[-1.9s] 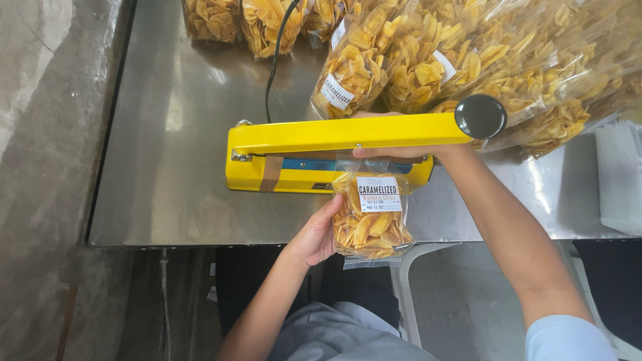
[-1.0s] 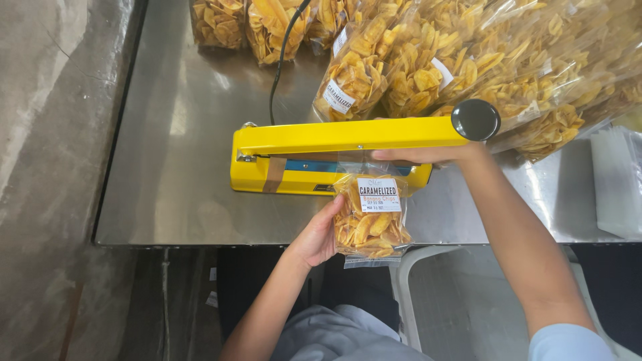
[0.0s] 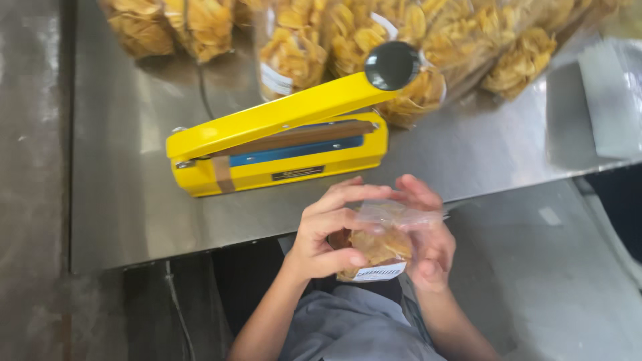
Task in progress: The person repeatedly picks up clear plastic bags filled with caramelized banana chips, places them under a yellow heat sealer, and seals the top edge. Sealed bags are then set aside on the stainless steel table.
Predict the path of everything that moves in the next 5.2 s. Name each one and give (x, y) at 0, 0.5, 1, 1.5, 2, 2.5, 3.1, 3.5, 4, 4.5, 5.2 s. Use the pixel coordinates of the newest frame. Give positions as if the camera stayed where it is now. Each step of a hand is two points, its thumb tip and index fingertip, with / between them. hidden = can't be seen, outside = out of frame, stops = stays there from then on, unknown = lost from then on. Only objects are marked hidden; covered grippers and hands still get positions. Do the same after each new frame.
clear bag of banana chips: (376, 246) (480, 285) (433, 263) hidden hidden hidden hidden (423, 240) stops
clear bag of banana chips: (413, 95) (413, 95) (413, 95) (413, 95) (413, 95) (413, 95) (413, 95) (444, 147) (334, 204) (304, 203) (319, 207)
left hand: (364, 257)/(375, 226) (493, 310)/(507, 292) (441, 269)/(442, 254) (442, 244)/(440, 234) (442, 246)/(439, 237) (445, 243)/(441, 241) (407, 233)/(407, 226) (439, 184)/(420, 121) (356, 242)/(306, 167) (308, 227)/(277, 173) (282, 186)/(275, 187)
right hand: (429, 264)/(407, 201) (526, 290)/(517, 302) (463, 260)/(462, 258) (431, 234)/(435, 234) (424, 232)/(423, 236) (595, 252)/(577, 249) (453, 129)/(480, 95) (444, 189)/(460, 127) (351, 260)/(344, 176) (338, 234)/(323, 169) (343, 176)/(355, 177)

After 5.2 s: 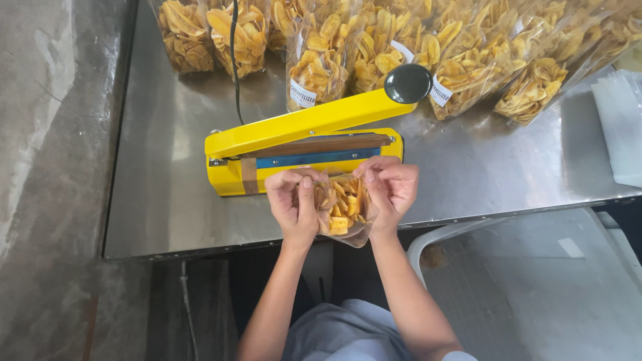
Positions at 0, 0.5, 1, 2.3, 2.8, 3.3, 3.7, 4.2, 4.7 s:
yellow heat sealer arm with black knob: (316, 120) (316, 120) (316, 120) (316, 120) (316, 120) (315, 138) (309, 141) (306, 140) (303, 141)
clear bag of banana chips: (343, 206) (339, 210) (339, 201) (356, 223) (347, 207) (348, 212) (349, 221) (348, 232) (342, 234)
left hand: (312, 181)/(306, 180) (315, 200)/(326, 200) (325, 217)/(325, 187) (333, 242)/(333, 214) (294, 195)/(338, 190) (296, 191)/(339, 188) (299, 198)/(339, 195) (302, 208)/(342, 205) (300, 210)/(339, 207)
right hand: (368, 175)/(379, 175) (365, 180)/(361, 186) (366, 203)/(362, 187) (377, 225)/(386, 214) (324, 150)/(330, 130) (349, 115)/(343, 108) (351, 116)/(358, 125) stops

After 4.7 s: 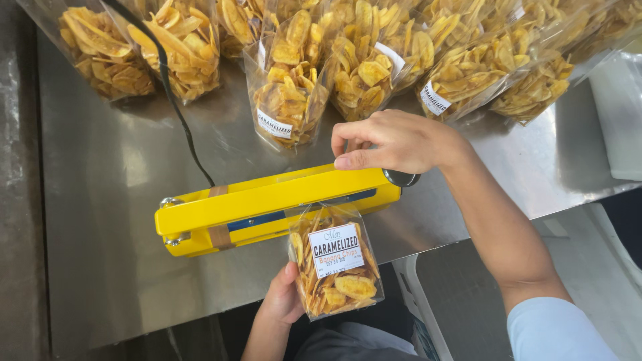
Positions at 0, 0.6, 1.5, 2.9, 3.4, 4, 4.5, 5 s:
yellow heat sealer arm with black knob: (283, 198) (284, 196) (294, 172) stops
clear bag of banana chips: (335, 263) (338, 262) (340, 240) (342, 239) (336, 241) (405, 288) (510, 286) (483, 263)
left hand: (288, 264)/(331, 245) (291, 263)/(331, 245) (297, 244)/(330, 225) (294, 244)/(333, 223) (283, 239)/(333, 223) (396, 342)/(402, 298) (489, 324)/(496, 301) (445, 289)/(440, 273)
right hand: (340, 168)/(347, 160) (340, 167)/(345, 159) (366, 98)/(335, 118) (333, 187)/(331, 166) (359, 171)/(352, 151) (491, 338)/(439, 282) (539, 293)/(529, 291) (463, 239)/(476, 237)

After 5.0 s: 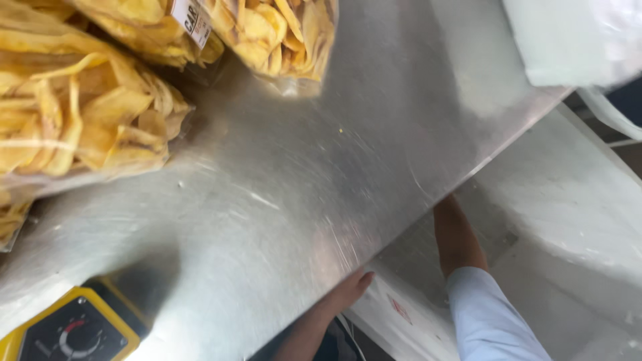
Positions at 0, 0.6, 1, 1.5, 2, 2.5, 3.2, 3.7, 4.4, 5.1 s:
clear bag of banana chips: (417, 214) (403, 181) (397, 166) stops
clear bag of banana chips: (279, 40) (279, 40) outside outside outside outside outside outside outside outside
left hand: (371, 274)/(366, 252) (374, 274)/(370, 263) outside/(341, 352) outside outside outside outside outside outside outside
right hand: (408, 169)/(424, 157) (421, 250)/(407, 239) (257, 53)/outside outside outside outside outside outside outside outside

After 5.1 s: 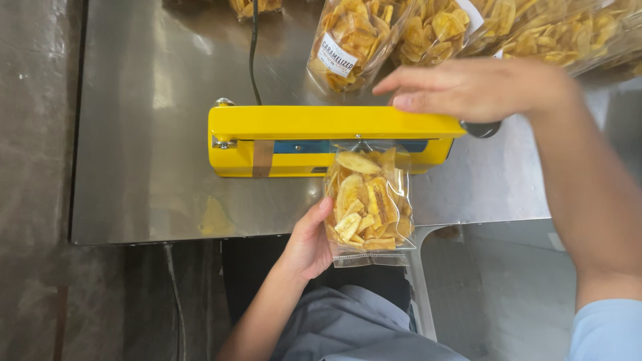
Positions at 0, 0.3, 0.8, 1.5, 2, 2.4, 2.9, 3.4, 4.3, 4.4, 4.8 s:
yellow heat sealer arm with black knob: (346, 122) (343, 125) (341, 127) (341, 127) (341, 127) (341, 126) (341, 123) (363, 101) stops
left hand: (325, 199)/(357, 189) (323, 205)/(355, 189) (325, 205)/(361, 189) (328, 205)/(361, 188) (328, 204)/(363, 190) (329, 203)/(362, 188) (329, 200)/(363, 185) (330, 188)/(363, 176) stops
right hand: (399, 103)/(380, 89) (391, 109)/(382, 97) (396, 113)/(385, 97) (399, 112)/(383, 96) (398, 113)/(381, 96) (399, 112)/(381, 96) (400, 115)/(383, 90) (485, 14)/(423, 29) (354, 133)/(361, 111) (348, 129)/(339, 105) (333, 129)/(328, 110)

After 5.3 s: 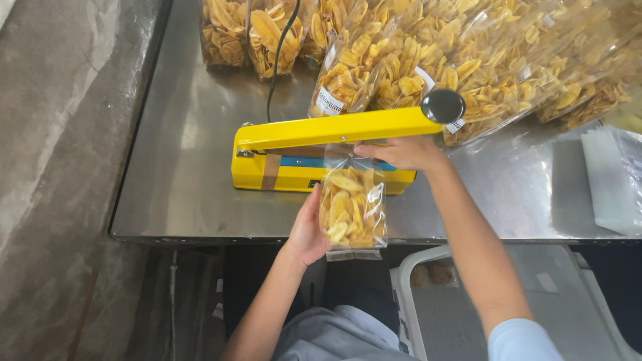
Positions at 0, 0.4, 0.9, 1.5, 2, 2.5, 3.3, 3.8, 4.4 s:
clear bag of banana chips: (353, 209) (373, 203) (397, 208) (521, 273) hidden hidden hidden (481, 271) (481, 271)
clear bag of banana chips: (487, 105) (487, 105) (487, 105) (487, 105) (487, 105) (487, 105) (487, 105) (466, 209) (348, 216)
left hand: (316, 188)/(354, 187) (377, 238)/(330, 187) (394, 240)/(377, 212) (513, 280)/(513, 266) (492, 250)/(492, 232) (460, 265)/(462, 252) (502, 243)/(501, 237) (447, 254)/(420, 190) (336, 209)/(336, 181)
right hand: (358, 154)/(357, 142) (383, 234)/(386, 198) (434, 252)/(402, 215) (505, 331)/(506, 323) (507, 290)/(497, 290) (494, 278)/(485, 273) (561, 139)/(576, 130) (532, 181)/(539, 180) (382, 197)/(373, 183)

